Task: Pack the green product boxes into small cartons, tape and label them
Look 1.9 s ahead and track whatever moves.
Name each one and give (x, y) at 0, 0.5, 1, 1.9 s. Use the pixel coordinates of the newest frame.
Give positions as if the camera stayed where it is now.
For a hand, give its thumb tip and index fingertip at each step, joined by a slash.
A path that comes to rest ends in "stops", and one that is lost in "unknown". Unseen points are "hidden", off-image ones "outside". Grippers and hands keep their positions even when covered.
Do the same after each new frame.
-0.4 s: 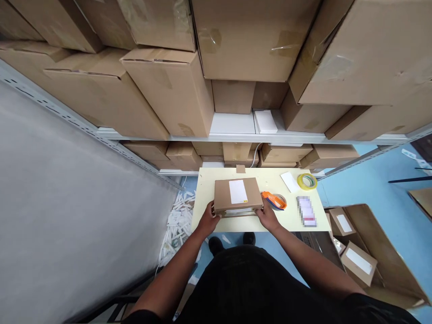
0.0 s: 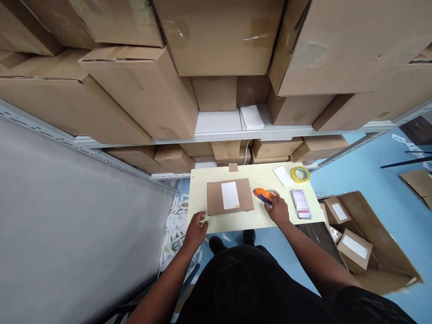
orange and blue tape dispenser: (266, 196) (270, 206) (289, 210) (275, 222)
left hand: (207, 221)/(207, 213) (253, 200)/(252, 200) (275, 200)/(271, 205) (258, 193)/(257, 192)
right hand: (265, 204)/(267, 198) (269, 210)/(272, 214) (282, 214)/(285, 222) (275, 217)/(268, 228)

